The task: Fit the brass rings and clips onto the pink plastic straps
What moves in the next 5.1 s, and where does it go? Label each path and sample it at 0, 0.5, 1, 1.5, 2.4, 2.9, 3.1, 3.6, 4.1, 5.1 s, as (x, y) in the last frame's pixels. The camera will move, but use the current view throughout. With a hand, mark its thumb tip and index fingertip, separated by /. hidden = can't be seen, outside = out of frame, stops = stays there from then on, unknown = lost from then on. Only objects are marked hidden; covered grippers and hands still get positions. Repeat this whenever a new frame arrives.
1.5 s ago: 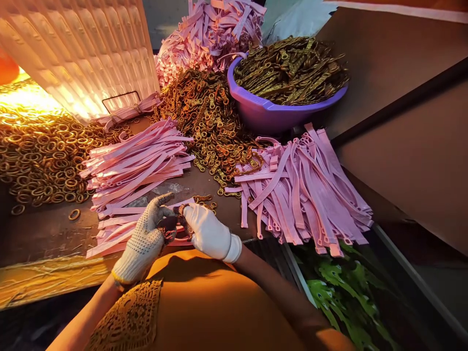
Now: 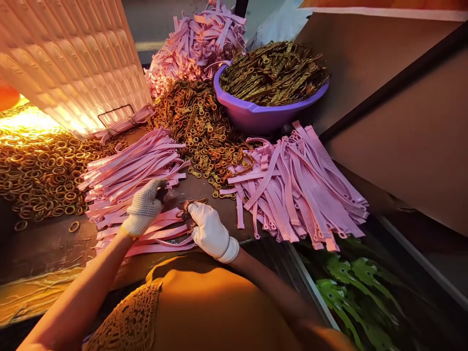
handful of brass rings: hidden hidden hidden (148, 229) hidden hidden hidden hidden hidden (97, 229)
brass clip: (187, 207) (181, 209) (181, 218) hidden hidden hidden hidden hidden hidden hidden
pink plastic strap: (130, 207) (126, 220) (128, 218) (113, 226) hidden hidden hidden hidden hidden hidden
brass clip: hidden hidden hidden (190, 192) (172, 209) (176, 227) (178, 228) (188, 203) (185, 211) (177, 227)
left hand: (164, 191)/(169, 186) (177, 226)/(179, 225) (172, 230)/(180, 229) (140, 201)/(160, 201) (166, 230)/(163, 192) unknown
right hand: (190, 221)/(180, 208) (185, 216)/(182, 213) (188, 225)/(185, 222) (187, 190)/(191, 189) (183, 223)/(164, 209) (182, 229)/(181, 224) (180, 229)/(184, 223) (195, 214)/(190, 209) (180, 218)/(179, 214) (184, 232)/(178, 225)

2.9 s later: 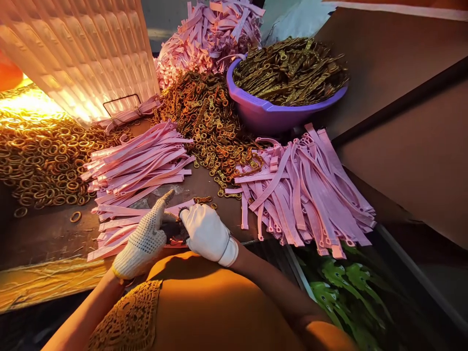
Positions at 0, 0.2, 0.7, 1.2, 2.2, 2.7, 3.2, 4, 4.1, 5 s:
handful of brass rings: hidden hidden hidden hidden (101, 222) (175, 207) hidden hidden hidden hidden
brass clip: (181, 224) (182, 224) (194, 200) (190, 208) (181, 223) (205, 207) (204, 203) (192, 206) (191, 206) (185, 212)
pink plastic strap: hidden hidden hidden hidden (154, 194) (148, 192) (146, 195) (144, 198) (143, 199) (137, 197)
right hand: (187, 226)/(186, 221) (185, 226)/(189, 220) (201, 212)/(196, 206) (185, 215)/(184, 211) (189, 229)/(183, 223) (220, 217)/(211, 202) (218, 216)/(206, 199) (196, 207)/(198, 210) (196, 207)/(196, 208) (195, 214)/(194, 210)

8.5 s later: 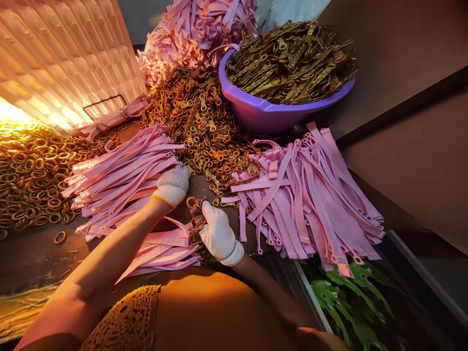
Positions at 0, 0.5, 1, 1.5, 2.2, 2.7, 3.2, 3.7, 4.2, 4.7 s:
brass clip: (193, 204) (183, 214) (182, 219) (180, 227) (184, 239) (205, 230) hidden hidden hidden hidden
pink plastic strap: (135, 202) (121, 227) (119, 233) (125, 231) (130, 230) (118, 230) stops
brass clip: hidden hidden hidden hidden hidden hidden (180, 220) (180, 231) (180, 240) (182, 229)
left hand: (184, 179)/(190, 174) (179, 211)/(171, 226) unknown
right hand: (204, 223)/(197, 211) (198, 234)/(188, 218) (188, 227)/(189, 228) (188, 243)/(180, 228) (192, 244)/(191, 237) (215, 189)/(213, 191) (179, 227)/(171, 209) (179, 236)/(174, 216) (183, 243)/(173, 235) (186, 235)/(190, 230)

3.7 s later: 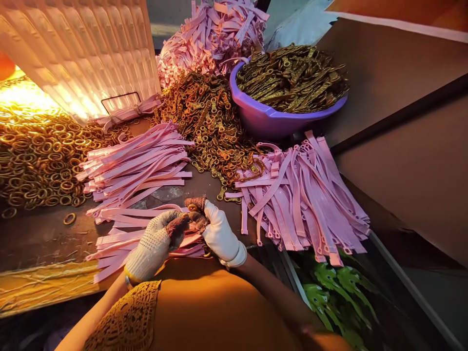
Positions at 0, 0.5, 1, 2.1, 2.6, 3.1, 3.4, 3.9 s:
brass clip: (192, 215) (191, 224) (191, 217) (182, 201) (184, 210) (186, 220) (187, 222) (209, 218)
pink plastic strap: hidden hidden hidden (133, 211) (138, 217) (139, 216) (142, 216) (129, 211)
left hand: (189, 216)/(184, 228) (194, 225)/(186, 237) (193, 211)/(183, 221) (183, 203)/(175, 210) (185, 225)/(188, 222) (177, 230)/(185, 225) (176, 225)/(182, 226) (150, 201)/(163, 193)
right hand: (191, 219)/(186, 202) (194, 227)/(184, 219) (195, 222)/(198, 218) (194, 209)/(190, 207) (190, 211)/(192, 215) (195, 223)/(194, 222) (193, 224)/(191, 222) (206, 167)/(205, 167)

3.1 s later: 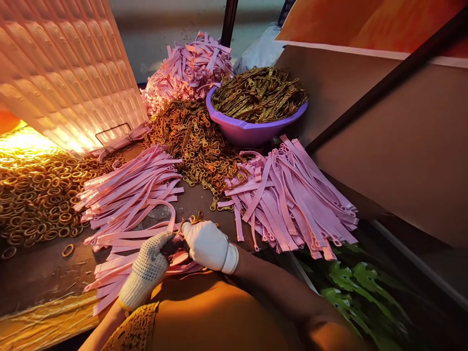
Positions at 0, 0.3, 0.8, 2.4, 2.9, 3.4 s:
brass clip: (180, 234) (181, 237) (202, 229) hidden hidden hidden
pink plastic strap: (132, 236) (134, 235) (121, 232) (121, 232) hidden hidden
brass clip: hidden hidden (194, 172) (177, 228) (193, 207) (197, 208)
pink plastic strap: hidden hidden hidden hidden (135, 205) (133, 223)
left hand: (172, 246)/(180, 240) (169, 241)/(176, 241) (144, 220)/(156, 211) (173, 227)/(173, 231) (174, 185)/(176, 184) (182, 204)/(185, 206)
right hand: (189, 237)/(188, 235) (187, 238)/(185, 236) (195, 181)/(194, 181) (179, 235)/(183, 229) (204, 220)/(197, 204) (205, 221)/(194, 206)

